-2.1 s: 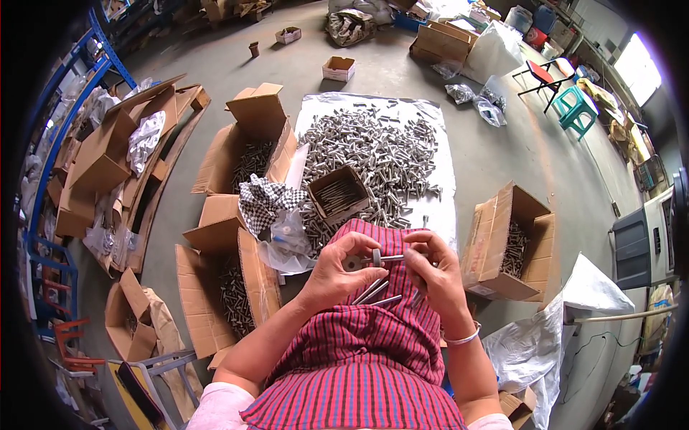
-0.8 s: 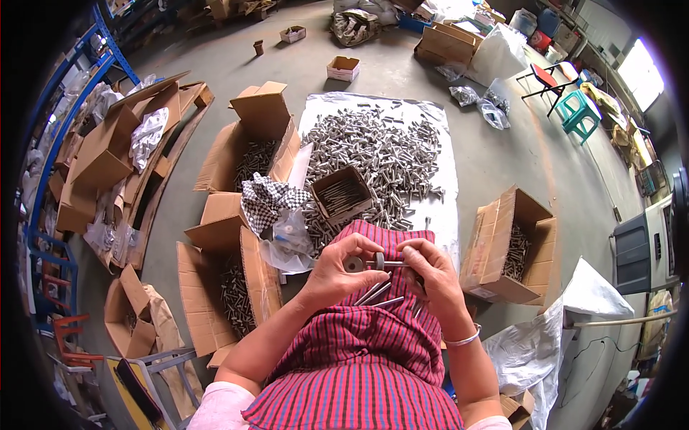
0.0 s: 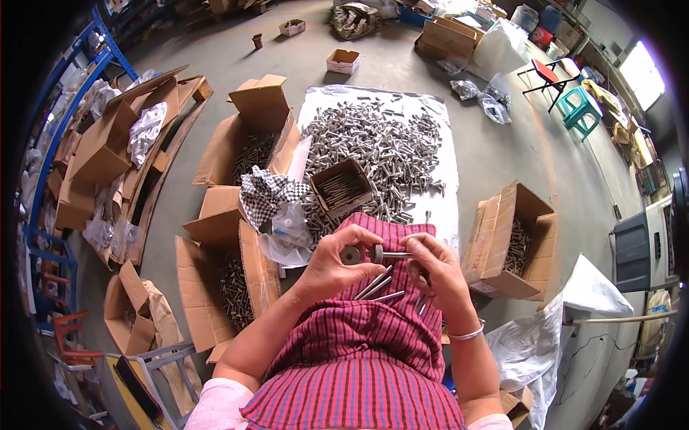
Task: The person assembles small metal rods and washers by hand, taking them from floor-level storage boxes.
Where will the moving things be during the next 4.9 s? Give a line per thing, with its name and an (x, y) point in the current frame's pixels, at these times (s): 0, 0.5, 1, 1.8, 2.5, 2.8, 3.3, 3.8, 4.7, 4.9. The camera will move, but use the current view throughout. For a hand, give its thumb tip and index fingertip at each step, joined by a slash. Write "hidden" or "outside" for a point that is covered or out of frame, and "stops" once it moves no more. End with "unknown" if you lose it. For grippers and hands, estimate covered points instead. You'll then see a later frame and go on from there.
round grey metal washer: (378, 254) (380, 249) (380, 252) (375, 257) (379, 252) (379, 253) (392, 251) (402, 248) (378, 257) (377, 256)
round grey metal washer: (350, 256) (352, 252) (354, 256) (349, 259) (351, 254) (353, 255) (367, 256) (380, 251) (355, 261) (354, 261)
threaded steel rod: (396, 255) (402, 249) (410, 253) (396, 258) (403, 254) (403, 258) (421, 253) (418, 253) (398, 258) (397, 259)
handful of steel rods: (423, 298) (430, 295) (427, 293) (422, 295) (427, 291) (422, 295) (437, 297) (447, 293) (423, 298) (424, 299)
left hand: (383, 274)/(379, 245) (387, 269)/(382, 241) (386, 270)/(382, 244) (379, 275)/(376, 250) (384, 270)/(380, 243) (383, 271)/(380, 244) (397, 270)/(394, 243) (405, 261)/(407, 240) (381, 272)/(383, 249) (381, 271)/(382, 250)
right hand: (410, 249)/(405, 244) (417, 243)/(408, 238) (422, 243)/(411, 238) (414, 245)/(409, 242) (415, 245)/(409, 239) (410, 250)/(405, 242) (427, 249)/(421, 245) (435, 246)/(427, 244) (417, 251)/(411, 248) (414, 253)/(408, 249)

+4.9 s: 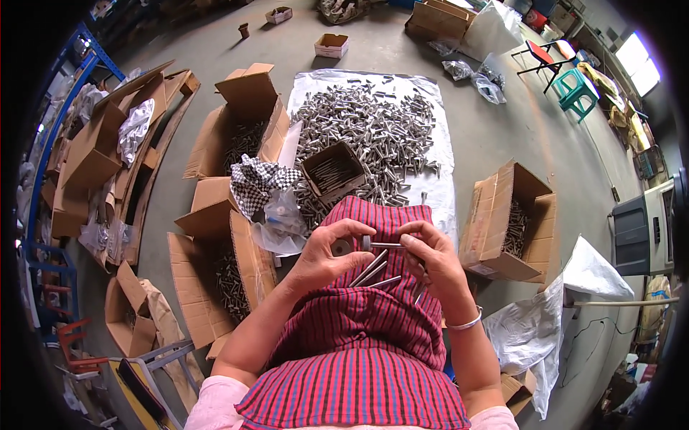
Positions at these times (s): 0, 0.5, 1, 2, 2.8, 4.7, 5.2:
round grey metal washer: (366, 243) (362, 241) (347, 225) hidden (361, 240) (323, 228) (315, 226)
round grey metal washer: (341, 248) (337, 247) (324, 236) hidden (343, 255) (313, 242) (307, 240)
threaded steel rod: (389, 245) (386, 243) (378, 269) hidden hidden hidden hidden
left hand: (371, 258)/(371, 236) (368, 256)/(367, 234) (354, 234)/(353, 219) (399, 263)/(403, 266) (356, 232)/(372, 220) (315, 218)/(328, 218) (308, 217)/(320, 218)
right hand: (406, 237)/(400, 234) (410, 234)/(403, 232) (388, 263)/(387, 261) (427, 221)/(408, 207) (424, 243)/(424, 235) (395, 276)/(392, 268) (388, 288)/(391, 282)

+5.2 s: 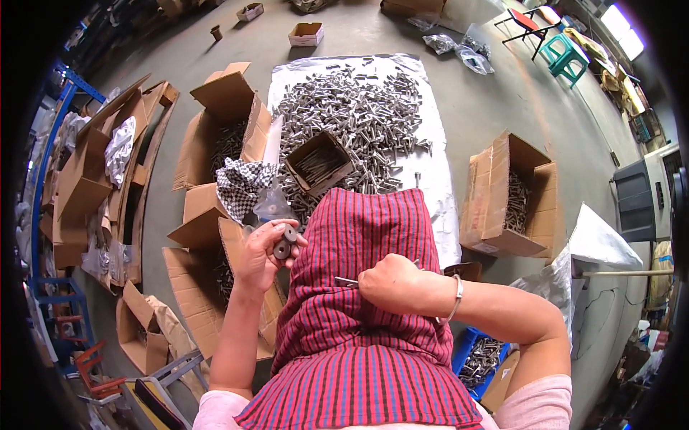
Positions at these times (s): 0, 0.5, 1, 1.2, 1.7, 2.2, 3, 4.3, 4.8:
round grey metal washer: (290, 233) (302, 231) (312, 210) (315, 190) (318, 181) (308, 176) (278, 181) (273, 234) (277, 236)
round grey metal washer: (282, 249) (293, 246) (307, 225) (314, 203) (317, 192) (306, 186) (263, 202) (258, 261) (260, 265)
bunch of steel rods: (361, 281) (386, 280) (468, 186) (458, 194) (446, 156) (430, 157) (412, 183) stops
threaded steel rod: hidden hidden hidden hidden hidden hidden (317, 183) (316, 240) (322, 246)
handful of steel rods: hidden hidden hidden hidden hidden hidden (376, 187) (368, 265) (382, 276)
left hand: (279, 226)/(294, 223) (291, 222)/(307, 219) (304, 197)/(316, 195) (307, 180)/(316, 180) (310, 170)/(316, 174) (299, 168)/(306, 172) (260, 169)/(283, 174) (258, 219)/(284, 228) (258, 219)/(285, 235)
right hand: (377, 290)/(380, 283) (397, 300)/(405, 294) (455, 183)/(460, 191) (450, 195)/(451, 202) (441, 162)/(444, 167) (429, 162)/(436, 165) (331, 187)/(336, 175) (327, 249)/(338, 244) (338, 256)/(345, 245)

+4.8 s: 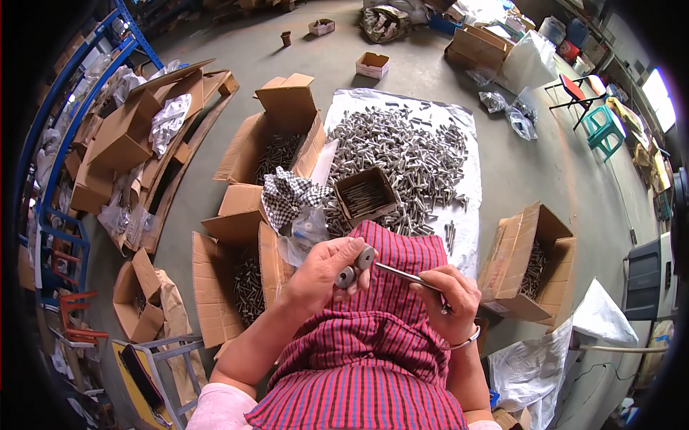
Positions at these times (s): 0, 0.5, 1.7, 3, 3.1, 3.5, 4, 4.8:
round grey metal washer: (366, 258) (371, 258) (380, 248) (387, 258) (384, 258) (389, 258) (390, 261) (396, 266)
round grey metal washer: (344, 277) (350, 276) (354, 264) (357, 260) (358, 260) (362, 263) (362, 267) (372, 268)
threaded steel rod: (404, 274) (402, 272) (406, 257) (410, 266) stops
handful of steel rods: (444, 305) (436, 302) (447, 280) (448, 288) stops
left hand: (355, 240)/(372, 259) (363, 243)/(374, 256) (372, 248)/(382, 237) (377, 257)/(386, 242) (376, 267)/(384, 247) (382, 256)/(387, 247) (388, 272)/(393, 251) (393, 275)/(400, 253)
right hand: (413, 285)/(423, 277) (407, 281)/(417, 276) (428, 256)/(422, 278) (428, 263)/(423, 282) (423, 264)/(421, 281) stops

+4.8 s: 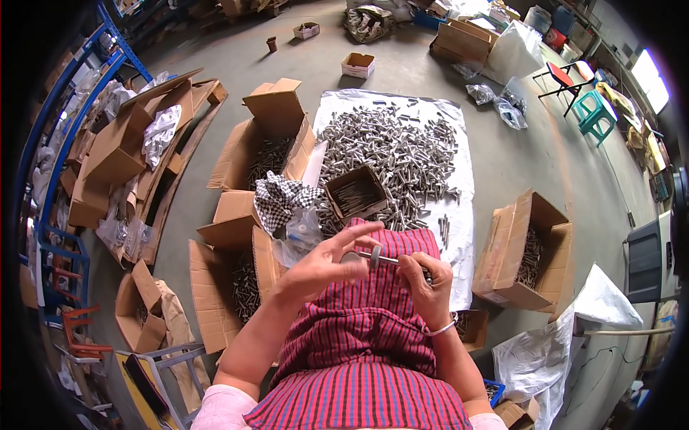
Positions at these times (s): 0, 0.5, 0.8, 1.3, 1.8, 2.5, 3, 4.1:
round grey metal washer: (375, 257) (373, 256) (378, 257) (378, 259) (380, 257) (383, 259) (389, 252) (428, 254)
threaded steel rod: (389, 260) (386, 259) (388, 259) (387, 260) (388, 261) (389, 262) (394, 254) (447, 258)
handful of steel rods: (427, 276) (423, 275) (427, 275) (423, 276) (425, 278) (427, 281) (411, 277) hidden
left hand: (370, 266)/(379, 244) (374, 262)/(381, 230) (372, 273)/(381, 243) (372, 270)/(381, 244) (379, 277)/(383, 241) (365, 250)/(367, 224) (369, 277)/(383, 256) (428, 248)/(430, 237)

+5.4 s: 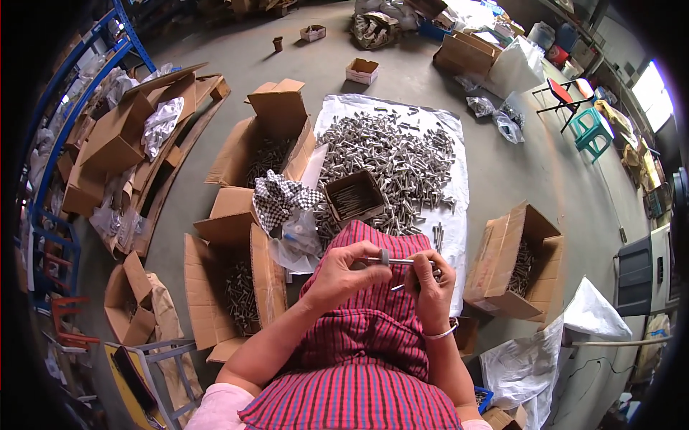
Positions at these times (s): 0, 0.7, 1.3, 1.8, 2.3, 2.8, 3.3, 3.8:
left hand: (382, 261)/(387, 254) (385, 278)/(389, 262) (380, 285)/(389, 271) (390, 263)/(387, 249) (382, 257)/(385, 244) (382, 249)/(389, 250) (365, 242)/(382, 246) (367, 240)/(385, 261)
right hand: (420, 254)/(411, 266) (434, 252)/(425, 263) (433, 251)/(425, 263) (426, 253)/(421, 265) (427, 253)/(420, 267) (426, 251)/(420, 264) (422, 252)/(417, 265) (421, 257)/(419, 265)

